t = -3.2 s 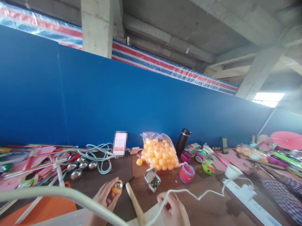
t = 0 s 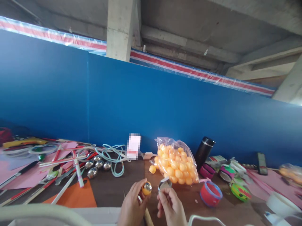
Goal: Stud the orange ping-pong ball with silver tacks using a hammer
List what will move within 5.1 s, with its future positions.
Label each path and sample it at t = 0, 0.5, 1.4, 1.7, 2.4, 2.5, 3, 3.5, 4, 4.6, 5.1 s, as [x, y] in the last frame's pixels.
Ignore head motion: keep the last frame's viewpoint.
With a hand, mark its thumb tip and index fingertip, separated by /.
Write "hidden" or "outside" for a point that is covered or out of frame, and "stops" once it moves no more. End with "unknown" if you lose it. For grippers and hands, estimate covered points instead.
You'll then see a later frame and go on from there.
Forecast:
orange ping-pong ball studded with silver tacks: [147, 188] [148, 190] [149, 192] stops
left hand: [147, 194]/[148, 180] [148, 195]/[150, 182] [149, 200]/[151, 186] [149, 198]/[151, 185] [147, 200]/[152, 183] [147, 200]/[152, 183] [149, 199]/[152, 184] stops
right hand: [160, 191]/[160, 195] [158, 195]/[158, 201] [154, 198]/[153, 201] stops

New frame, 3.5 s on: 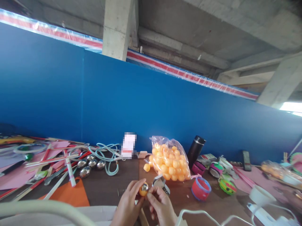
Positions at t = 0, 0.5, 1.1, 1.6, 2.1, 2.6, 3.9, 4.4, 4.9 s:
orange ping-pong ball studded with silver tacks: [143, 189] [144, 189] [144, 189] [144, 190] [144, 190] [143, 190] [144, 193] [134, 181] [127, 177]
left hand: [142, 195]/[147, 181] [142, 196]/[147, 181] [143, 195]/[147, 181] [142, 196]/[147, 182] [142, 196]/[146, 182] [142, 197]/[146, 183] [143, 199]/[147, 185] [135, 185]/[135, 173] [129, 180]/[127, 169]
right hand: [149, 191]/[149, 196] [149, 192]/[149, 196] [149, 192]/[149, 197] [149, 192]/[149, 197] [149, 192]/[149, 197] [148, 192]/[148, 197] [150, 192]/[151, 198] [145, 213]/[148, 212] unknown

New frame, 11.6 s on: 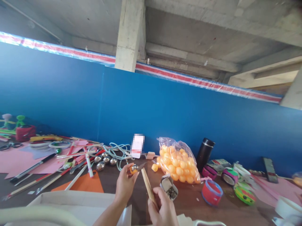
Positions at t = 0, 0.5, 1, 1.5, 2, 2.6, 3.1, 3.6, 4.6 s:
orange ping-pong ball studded with silver tacks: [134, 169] [134, 169] [133, 169] [133, 168] [135, 170] [137, 171] [138, 172] stops
wooden-handled hammer: [148, 186] [149, 184] [153, 186] [147, 210] stops
right hand: [151, 200]/[152, 195] [152, 199]/[152, 194] [152, 195]/[152, 195] [163, 189]/[160, 193] [173, 190]/[171, 192] [173, 192]/[171, 196] [171, 192]/[170, 194] [172, 193]/[170, 195] [174, 183]/[171, 189]

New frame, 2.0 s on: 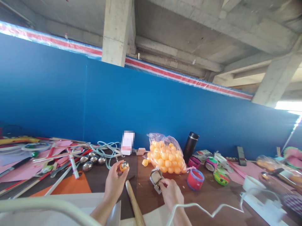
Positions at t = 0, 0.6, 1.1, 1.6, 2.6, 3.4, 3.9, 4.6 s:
orange ping-pong ball studded with silver tacks: [124, 167] [126, 168] [127, 169] [128, 169] [128, 170] [134, 171] [140, 178] [141, 180]
left hand: [128, 168]/[124, 161] [129, 170]/[126, 163] [130, 171]/[127, 163] [130, 171]/[128, 164] [130, 171]/[128, 164] [135, 176]/[134, 166] [141, 183]/[142, 174] [140, 185]/[143, 174]
right hand: [162, 181]/[160, 183] [161, 183]/[160, 187] [160, 183]/[159, 185] [161, 184]/[159, 186] [162, 175]/[160, 181] [150, 179]/[148, 180] [145, 180]/[144, 181] [146, 179]/[146, 183]

